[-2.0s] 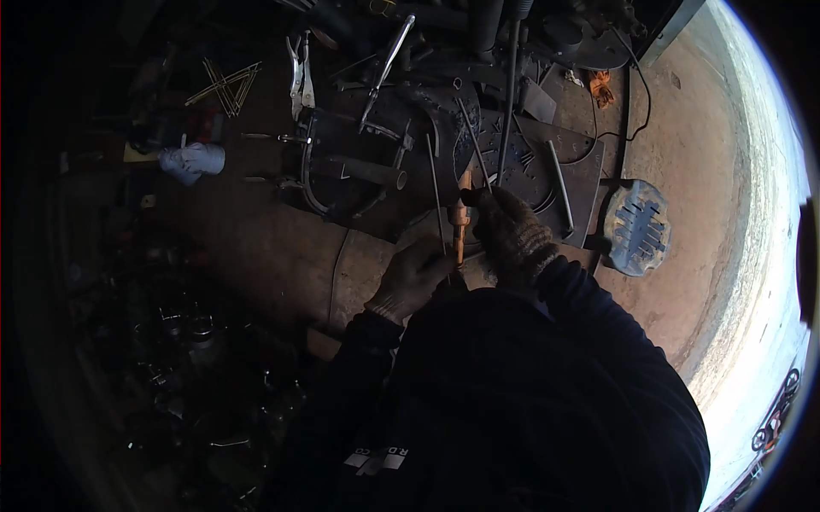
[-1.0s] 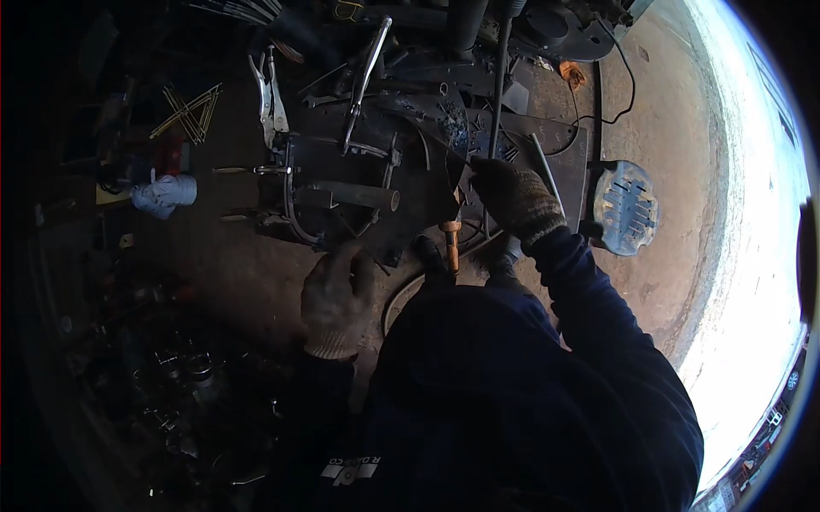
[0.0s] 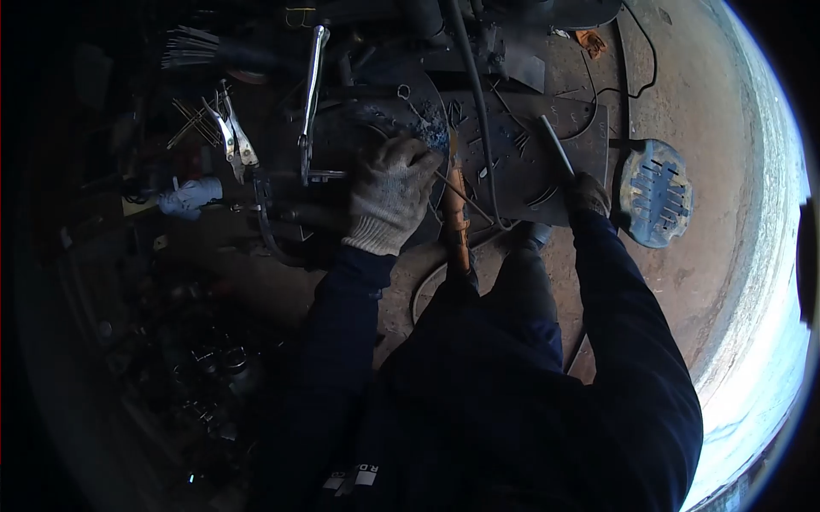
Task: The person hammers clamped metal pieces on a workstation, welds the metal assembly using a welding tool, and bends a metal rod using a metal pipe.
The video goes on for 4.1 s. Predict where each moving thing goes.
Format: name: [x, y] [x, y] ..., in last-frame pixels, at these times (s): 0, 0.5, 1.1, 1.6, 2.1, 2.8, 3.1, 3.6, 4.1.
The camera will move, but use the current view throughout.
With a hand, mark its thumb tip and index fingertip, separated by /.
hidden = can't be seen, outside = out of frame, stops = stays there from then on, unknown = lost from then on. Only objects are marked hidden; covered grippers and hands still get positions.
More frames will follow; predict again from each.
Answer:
silver metal pipe: [562, 154] [555, 146] [526, 97] [520, 90] [546, 113] [578, 148] [585, 207] [569, 196] [567, 200]
thin dark metal rod: [447, 183] [448, 165] [450, 148] [454, 146] [435, 143] [440, 143] [443, 144] [452, 148] [456, 147]
left hand: [427, 173]/[436, 155] [432, 162]/[434, 144] [430, 150]/[433, 128] [429, 143]/[424, 131] [422, 140]/[414, 129] [428, 143]/[425, 129] [427, 143]/[427, 130] [429, 146]/[429, 129] [426, 150]/[432, 128]
right hand: [566, 178]/[577, 179] [523, 199]/[512, 180] [490, 156]/[494, 148] [490, 148]/[494, 142] unknown

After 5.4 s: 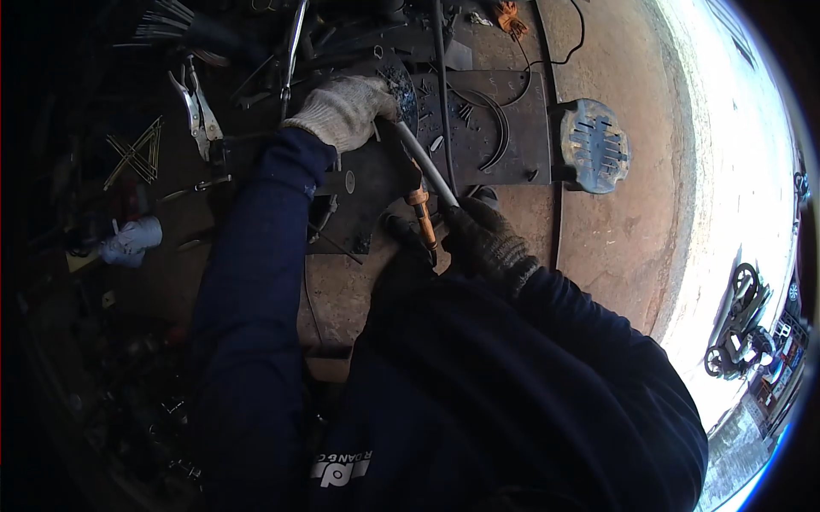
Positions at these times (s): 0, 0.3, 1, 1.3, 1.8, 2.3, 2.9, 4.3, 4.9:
silver metal pipe: [432, 173] [436, 170] [427, 180] [409, 192] [414, 190] [417, 190] [401, 198] [387, 196] [388, 194]
left hand: [369, 121]/[389, 113] [368, 122]/[390, 114] [365, 119]/[390, 113] [363, 122]/[385, 123] [368, 124]/[392, 123] [368, 123]/[393, 120] [367, 124]/[387, 128] stops
right hand: [450, 210]/[445, 217] [456, 206]/[451, 207] [442, 224]/[439, 219] [415, 232]/[413, 227] [417, 244]/[415, 222] [422, 234]/[418, 229] [397, 242]/[397, 232] [383, 239]/[384, 219] [374, 236]/[377, 215]

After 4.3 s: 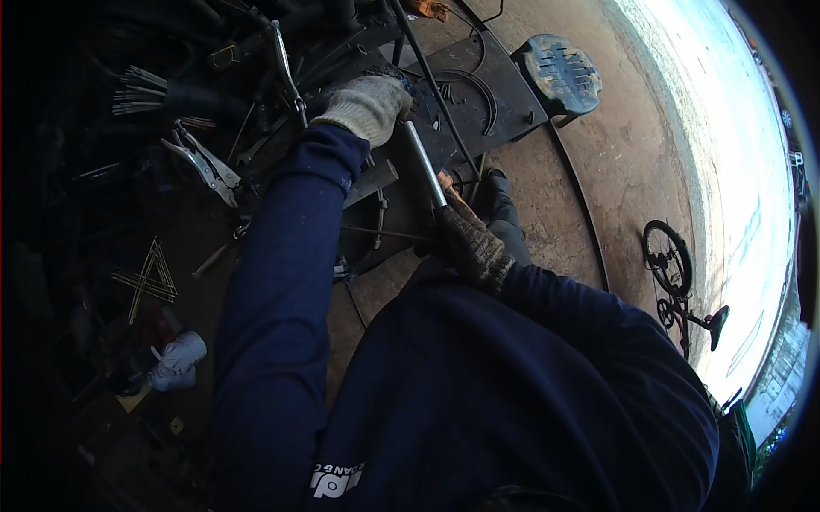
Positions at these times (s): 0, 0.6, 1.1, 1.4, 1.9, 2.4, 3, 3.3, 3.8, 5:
silver metal pipe: [428, 173] [426, 173] [425, 174] [424, 173] [470, 176] [527, 93] [535, 95] [538, 92] [525, 97] [532, 122]
thin dark metal rod: hidden hidden hidden hidden [412, 120] [417, 103] [410, 85] [438, 73] [375, 223] [368, 254]
left hand: [381, 115]/[396, 116] [382, 115]/[399, 115] [382, 116]/[398, 116] [382, 117]/[399, 114] [379, 112]/[398, 105] [440, 110]/[407, 110] [464, 113]/[451, 98] [476, 144]/[446, 125] [436, 283]/[398, 269] [346, 297]/[327, 285]
right hand: [445, 210]/[433, 198] [433, 214]/[423, 200] [434, 212]/[416, 205] [420, 227]/[409, 208] [488, 215]/[480, 208] [525, 125]/[518, 124] [540, 121]/[537, 121] [542, 119]/[538, 118] [530, 123]/[532, 126] [538, 147]/[542, 151]

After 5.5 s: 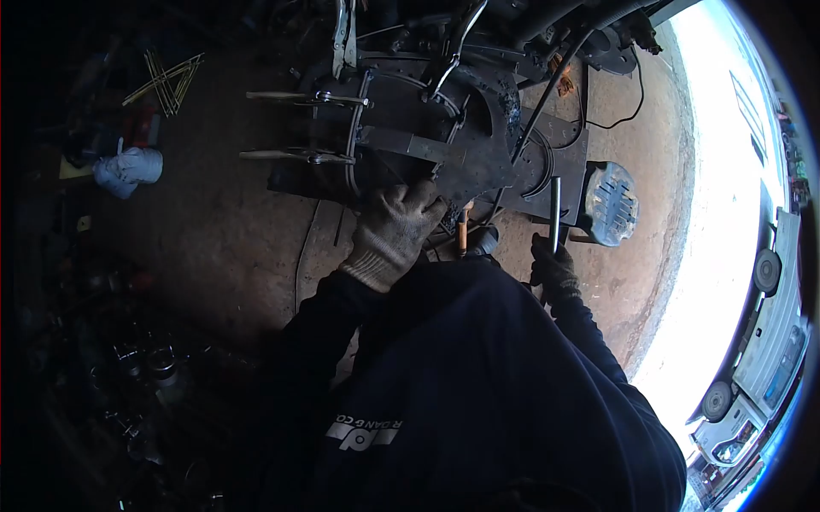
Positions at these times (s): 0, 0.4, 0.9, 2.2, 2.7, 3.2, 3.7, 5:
silver metal pipe: [555, 221] [583, 185] [611, 147] [587, 106] [588, 108] stops
thin dark metal rod: [401, 180] [437, 154] [479, 124] hidden hidden hidden hidden hidden
left hand: [422, 222]/[437, 201] [518, 233]/[530, 219] [549, 155]/[555, 145] [531, 126]/[533, 113] stops
right hand: [537, 240]/[535, 245] [565, 226]/[544, 213] [585, 171]/[580, 164] [561, 130]/[554, 130] stops

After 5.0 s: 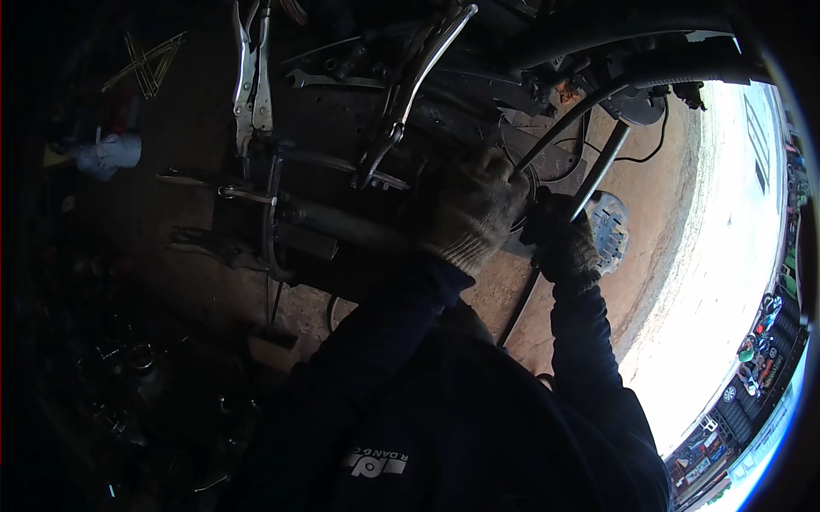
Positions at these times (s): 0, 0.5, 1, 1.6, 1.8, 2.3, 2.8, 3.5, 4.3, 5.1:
silver metal pipe: [596, 179] [597, 188] [575, 254] [545, 227] [541, 233] [510, 263] [479, 280] [498, 278] [467, 282] [471, 289]
thin dark metal rod: hidden hidden [529, 200] [511, 184] [502, 183] [487, 198] [472, 206] [477, 202] [467, 207] hidden
left hand: [509, 192]/[516, 182] [508, 194]/[516, 182] [506, 194]/[523, 184] [488, 190]/[521, 165] [447, 183]/[492, 165] [456, 194]/[482, 182] [454, 194]/[471, 188] [454, 198]/[476, 186] [454, 188]/[468, 190] [455, 195]/[469, 200]
right hand: [549, 204]/[538, 196] [583, 223]/[564, 206] [587, 278]/[582, 265] [560, 264]/[554, 252] [555, 269]/[547, 255] [514, 300]/[509, 286] [470, 322]/[465, 307] [497, 318]/[492, 304] [455, 323]/[452, 306] [467, 324]/[444, 323]

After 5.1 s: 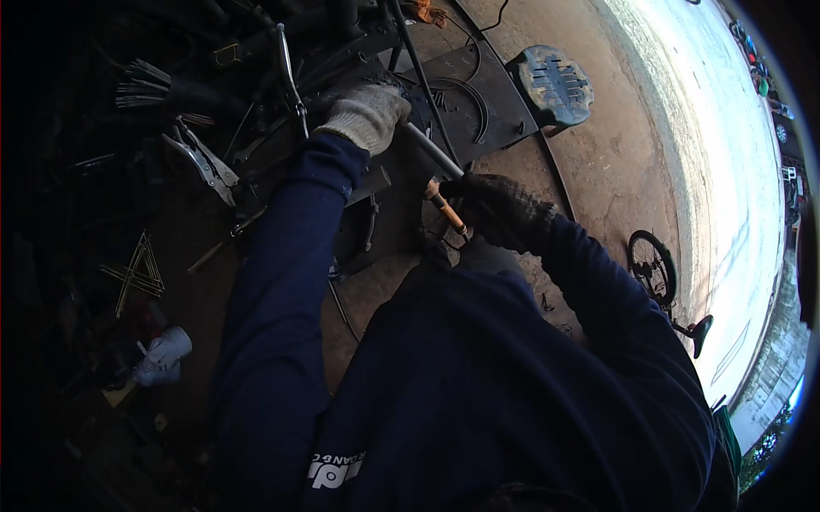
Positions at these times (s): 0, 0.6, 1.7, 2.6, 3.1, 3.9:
silver metal pipe: [441, 157] [442, 156] [438, 161] [436, 161] [431, 170] [421, 174]
right hand: [459, 180]/[454, 203] [460, 180]/[457, 186] [459, 184]/[442, 199] [461, 212]/[439, 193] [444, 202]/[430, 193] [430, 205]/[421, 196]

